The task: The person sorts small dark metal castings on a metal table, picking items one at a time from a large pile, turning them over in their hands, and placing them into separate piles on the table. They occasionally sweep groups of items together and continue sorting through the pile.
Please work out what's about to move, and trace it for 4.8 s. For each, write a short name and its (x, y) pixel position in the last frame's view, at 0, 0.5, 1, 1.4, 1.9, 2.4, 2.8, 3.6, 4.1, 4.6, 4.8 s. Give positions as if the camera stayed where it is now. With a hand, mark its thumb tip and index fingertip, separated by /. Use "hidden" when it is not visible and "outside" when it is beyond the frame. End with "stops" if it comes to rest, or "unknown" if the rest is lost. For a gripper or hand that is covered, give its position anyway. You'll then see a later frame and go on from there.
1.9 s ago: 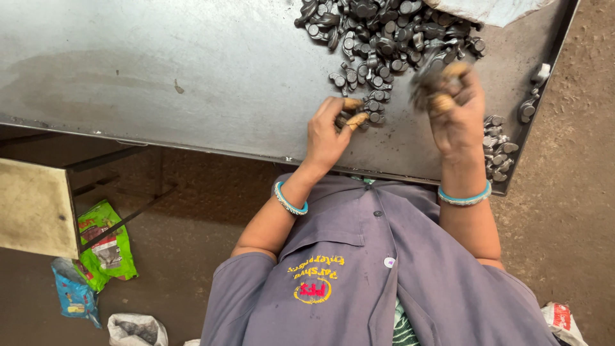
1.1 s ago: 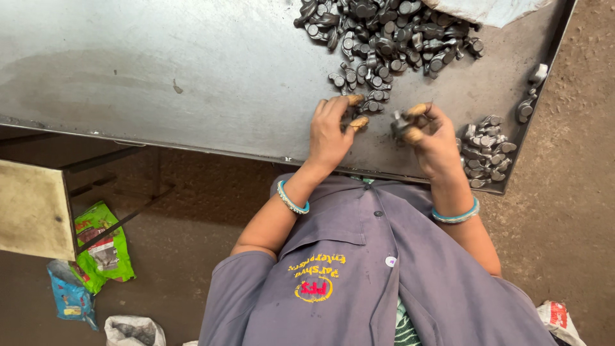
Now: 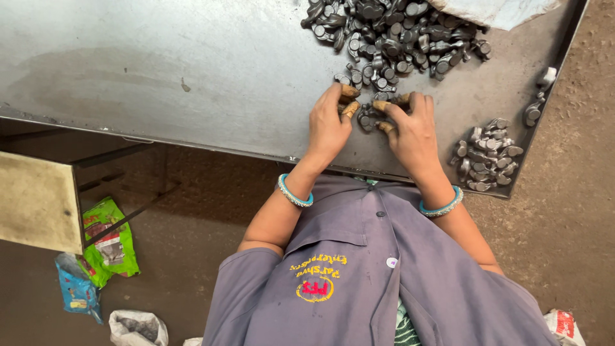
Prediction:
handful of dark metal castings: (407, 135) (408, 125) (401, 138) (426, 93) (399, 132) (412, 85) (392, 115) (402, 124) (393, 143) (392, 121) (391, 113)
left hand: (349, 107)/(349, 92) (363, 117)/(361, 93) (356, 112)/(361, 91) (373, 112)/(359, 94) (373, 120)/(375, 103) (338, 100)/(343, 66) (349, 105)/(348, 66) (381, 128)/(382, 113) (366, 124)/(362, 112) (346, 118)/(347, 89) (344, 117)/(349, 93)
right hand: (385, 128)/(382, 105) (405, 130)/(413, 115) (407, 138)/(403, 123) (423, 104)/(433, 81) (402, 118)/(398, 117) (399, 104)/(413, 81) (381, 124)/(387, 110) (415, 118)/(410, 108) (393, 135)/(397, 129) (370, 124)/(381, 98) (384, 121)/(389, 104)

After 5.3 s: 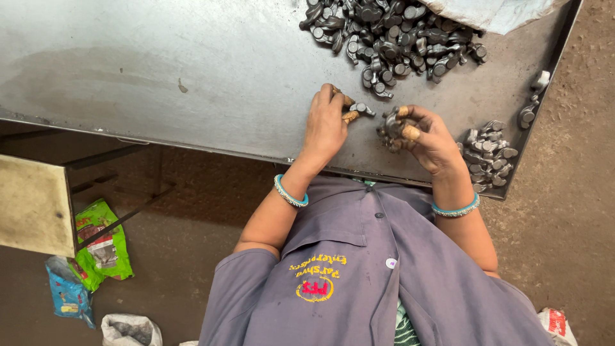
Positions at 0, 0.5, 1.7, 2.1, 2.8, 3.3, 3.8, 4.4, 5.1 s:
handful of dark metal castings: (392, 130) (410, 107) hidden (404, 121) (401, 122) (399, 123) (402, 120) (401, 133) (394, 107)
small dark metal casting: (360, 108) (378, 112) hidden hidden hidden hidden hidden hidden hidden
small dark metal casting: hidden hidden (360, 86) (380, 128) (380, 128) (385, 122) hidden hidden hidden
left hand: (341, 115)/(346, 103) (369, 118)/(365, 115) (340, 75)/(325, 19) (347, 115)/(337, 75) unknown
right hand: (400, 131)/(397, 116) (401, 110)/(402, 90) (377, 94)/(366, 84) (396, 125)/(402, 112) (391, 144)/(395, 124) (384, 132)/(398, 114) (409, 133)/(422, 108) (391, 136)/(397, 122) (377, 113)/(392, 96)

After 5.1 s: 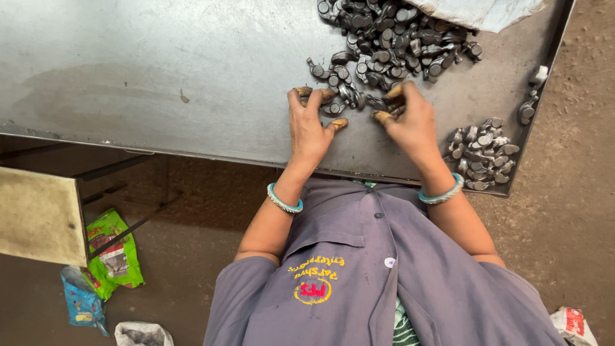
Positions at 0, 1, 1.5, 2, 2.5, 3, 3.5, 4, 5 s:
handful of dark metal castings: (394, 108) (411, 89) (410, 116) (407, 133) (405, 126) (403, 118) (403, 138) (386, 126) (393, 125)
left hand: (339, 123)/(325, 94) (343, 122)/(329, 92) (357, 134)/(348, 105) (363, 138)/(360, 110) (357, 143)/(351, 125) (337, 129)/(337, 110) (332, 125)/(337, 104) (362, 123)/(362, 107) (363, 117)/(359, 109)
right hand: (377, 114)/(391, 97) (395, 97)/(402, 74) (409, 117)/(413, 105) (409, 125)/(405, 117) (373, 113)/(364, 89) (403, 117)/(408, 105) (397, 134)/(396, 122) (389, 122)/(382, 111) (388, 129)/(395, 115)

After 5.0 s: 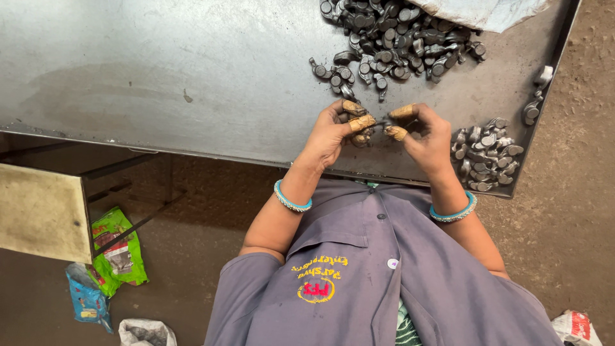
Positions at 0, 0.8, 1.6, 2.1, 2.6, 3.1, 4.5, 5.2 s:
handful of dark metal castings: (396, 125) (372, 133) (411, 114) (402, 117) (395, 120) (404, 128) (389, 134) (387, 118)
left hand: (366, 117)/(362, 109) (341, 102)/(328, 64) (348, 118)/(337, 81) (337, 117)/(334, 81) (348, 120)/(339, 86) (364, 123)/(353, 98) (365, 128)/(364, 123) (353, 127)/(346, 99)
right hand: (391, 129)/(398, 116) (359, 143)/(371, 124) (413, 105)/(414, 95) (366, 117)/(364, 101) (401, 130)/(412, 108) (402, 111)/(405, 108) (382, 135)/(385, 126) (381, 125)/(388, 110)

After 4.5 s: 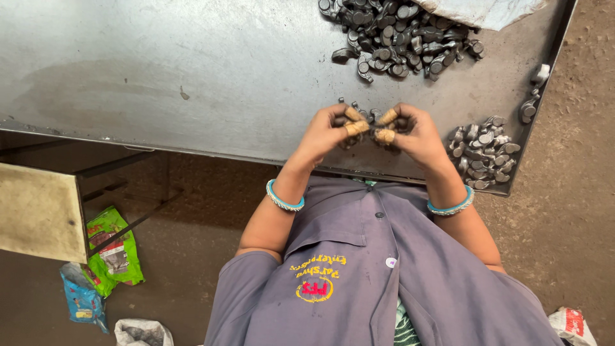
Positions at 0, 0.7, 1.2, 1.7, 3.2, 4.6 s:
handful of dark metal castings: (386, 133) (385, 116) (400, 126) (412, 116) (433, 100) (402, 127)
small dark metal casting: hidden (369, 112) (369, 112) (369, 112) (369, 112) (384, 110)
left hand: (363, 126)/(362, 121) (351, 125)/(344, 97) (358, 120)/(356, 96) (355, 120)/(349, 100) (359, 127)/(358, 100) (375, 109)/(377, 105)
right hand: (380, 134)/(383, 124) (379, 124)/(386, 108) (408, 129)/(410, 112) (416, 113)/(422, 99) (424, 110)/(430, 90) (402, 109)/(396, 109)

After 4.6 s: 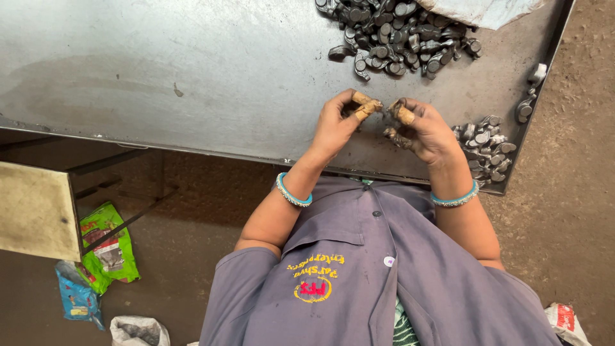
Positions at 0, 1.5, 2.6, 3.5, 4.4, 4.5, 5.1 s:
handful of dark metal castings: (399, 125) (558, 201) hidden hidden hidden hidden hidden
handful of dark metal castings: hidden hidden (382, 98) (393, 126) (400, 132) (397, 136) (398, 95)
left hand: (372, 107)/(374, 103) (319, 39)/outside (350, 125)/(356, 79) (358, 112)/(347, 69) (380, 119)/(381, 115) (379, 120)/(379, 117) (359, 114)/(355, 100)
right hand: (399, 107)/(393, 107) (582, 181)/(593, 191) (380, 109)/(384, 87) (398, 139)/(403, 122) (411, 122)/(410, 115) (409, 120)/(404, 117) (395, 105)/(403, 83)

